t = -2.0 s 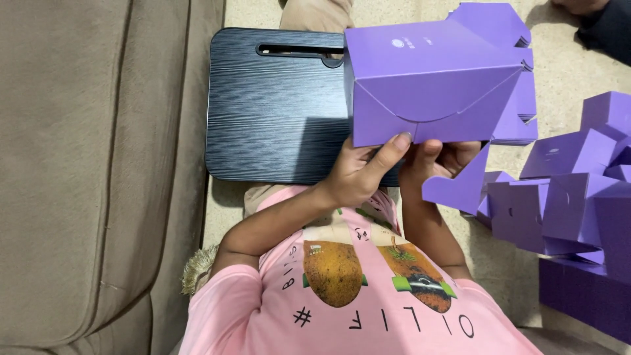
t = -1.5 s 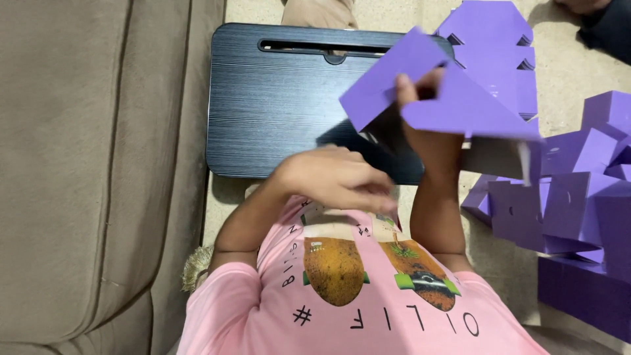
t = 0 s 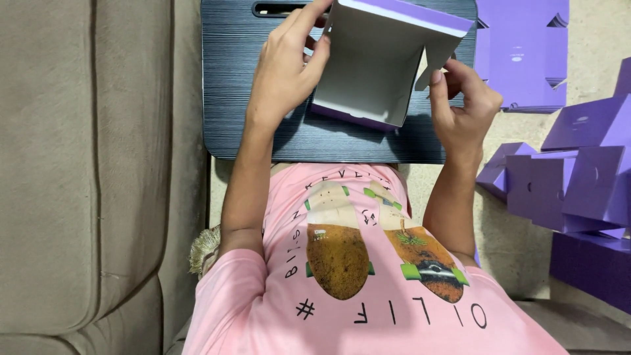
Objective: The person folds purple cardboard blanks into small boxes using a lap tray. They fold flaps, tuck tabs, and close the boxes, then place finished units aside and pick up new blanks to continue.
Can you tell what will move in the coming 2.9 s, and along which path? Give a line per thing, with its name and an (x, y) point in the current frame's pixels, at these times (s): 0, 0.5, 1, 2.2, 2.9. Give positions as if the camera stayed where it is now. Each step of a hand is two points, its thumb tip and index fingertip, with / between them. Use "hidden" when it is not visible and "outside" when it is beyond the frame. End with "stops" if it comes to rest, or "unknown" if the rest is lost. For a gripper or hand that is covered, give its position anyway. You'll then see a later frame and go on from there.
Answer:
left hand: (321, 37)/outside (324, 43)/(338, 5) (321, 65)/(339, 12) (326, 93)/(323, 93) (324, 96)/(324, 94)
right hand: (438, 73)/(443, 64) (434, 75)/(442, 65) (427, 82)/(440, 70) (410, 113)/(413, 113) (402, 118)/(403, 116)

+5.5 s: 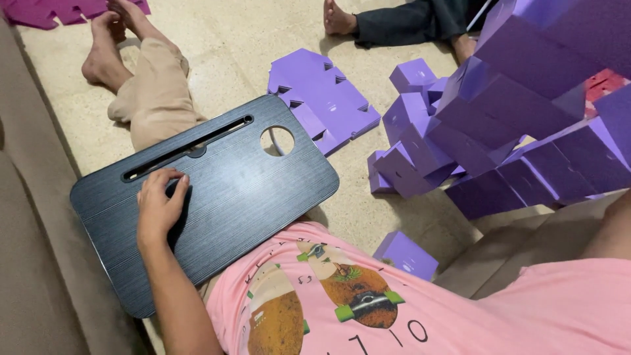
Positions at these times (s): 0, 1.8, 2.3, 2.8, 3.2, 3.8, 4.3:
purple cardboard blank with grey inside: (321, 99) (321, 99) (321, 99) (321, 99) (316, 98) (308, 49) (195, 181)
left hand: (187, 176)/(185, 178) (184, 180)/(182, 179) (179, 185)/(177, 186) (184, 187)/(176, 180) (203, 196)/(180, 172) (202, 199)/(176, 171) (149, 200)/(133, 171)

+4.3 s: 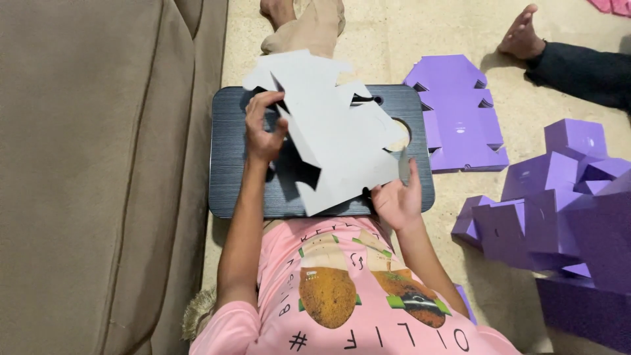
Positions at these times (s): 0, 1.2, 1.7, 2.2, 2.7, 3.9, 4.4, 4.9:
purple cardboard blank with grey inside: (328, 128) (320, 114) (331, 134) (350, 116) (357, 116) (337, 115) (326, 113) (336, 121)
left hand: (286, 125)/(284, 95) (343, 170)/(343, 165) (362, 157)/(356, 153) (388, 219)/(378, 211) (341, 165)/(342, 185) (320, 155)/(318, 177) (321, 152)/(319, 174) (314, 153)/(315, 170)
right hand: (416, 156)/(386, 155) (400, 167)/(392, 160) (365, 178)/(362, 183) (352, 173)/(353, 166) (348, 164)/(344, 171) (350, 159)/(339, 176) (345, 161)/(335, 179) (316, 163)/(323, 179)

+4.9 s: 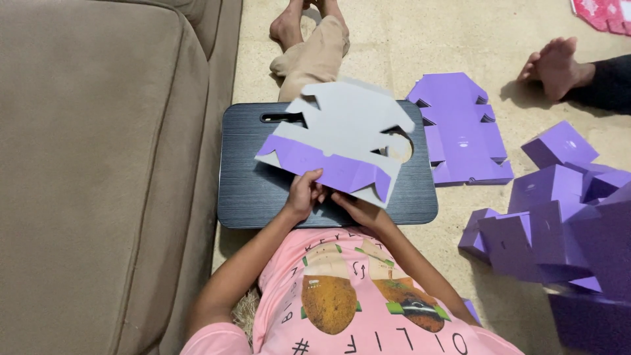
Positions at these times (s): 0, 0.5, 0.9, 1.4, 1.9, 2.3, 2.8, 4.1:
purple cardboard blank with grey inside: (342, 138) (368, 145) (374, 141) (315, 159) (314, 154) (384, 123) (372, 124) (347, 125)
left hand: (321, 169)/(321, 186) (318, 165)/(316, 156) (311, 163)/(306, 152) (305, 161)/(308, 157) (291, 162)/(318, 152) (276, 171)/(330, 156) (335, 170)/(329, 164) (320, 166)/(321, 155)
right hand: (323, 179)/(329, 194) (342, 170)/(338, 168) (358, 184)/(354, 171) (349, 179)/(355, 153) (339, 178)/(344, 170) (362, 167)/(365, 161) (359, 167)/(354, 169) (354, 182)/(351, 193)

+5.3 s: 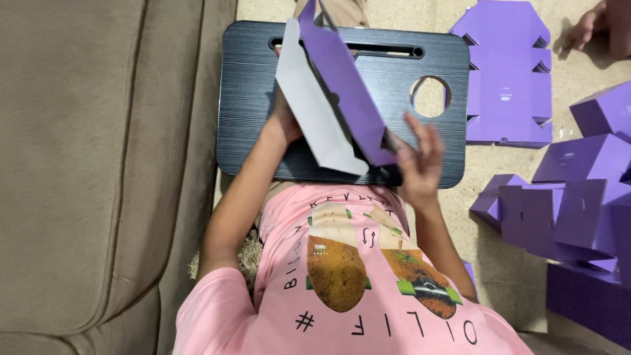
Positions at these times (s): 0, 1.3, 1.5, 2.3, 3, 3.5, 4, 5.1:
purple cardboard blank with grey inside: (330, 97) (342, 94) (335, 97) (335, 90) (332, 97) (345, 94) (353, 93) (340, 110)
left hand: (247, 47)/(298, 53) (309, 140)/(312, 100) (304, 138)/(300, 101) (396, 171)/(397, 137) (391, 169)/(394, 133) (364, 169)/(378, 149) (342, 117)/(346, 107) (390, 120)/(380, 94)
right hand: (401, 148)/(433, 121) (452, 141)/(451, 130) (427, 150)/(429, 129) (402, 139)/(411, 129) (395, 160)/(404, 132) (480, 109)/(477, 95) (416, 150)/(407, 132) (397, 101)/(403, 97)

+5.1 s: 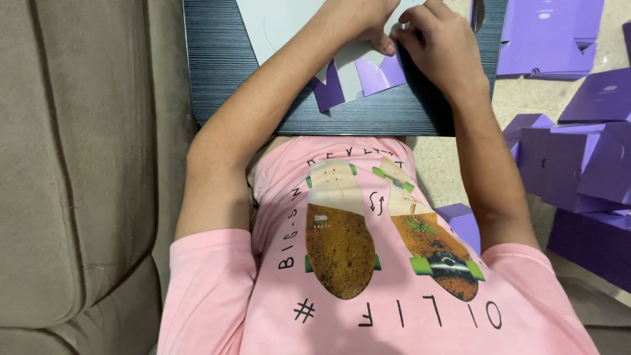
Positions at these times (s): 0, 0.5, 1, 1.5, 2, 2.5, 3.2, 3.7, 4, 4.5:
purple cardboard blank with grey inside: (330, 44) (331, 45) (333, 31) (349, 34) (346, 39) (354, 42) (351, 45) (351, 36) stops
left hand: (391, 56)/(380, 21) (385, 56)/(371, 29) (386, 60)/(369, 36) unknown
right hand: (400, 30)/(407, 24) (395, 50)/(395, 16) (394, 99)/(392, 69) (379, 124)/(386, 91) (378, 137)/(377, 107) (386, 131)/(376, 125) (391, 58)/(385, 51) (381, 63)/(370, 53) (388, 74)/(379, 47) (466, 58)/(469, 42)

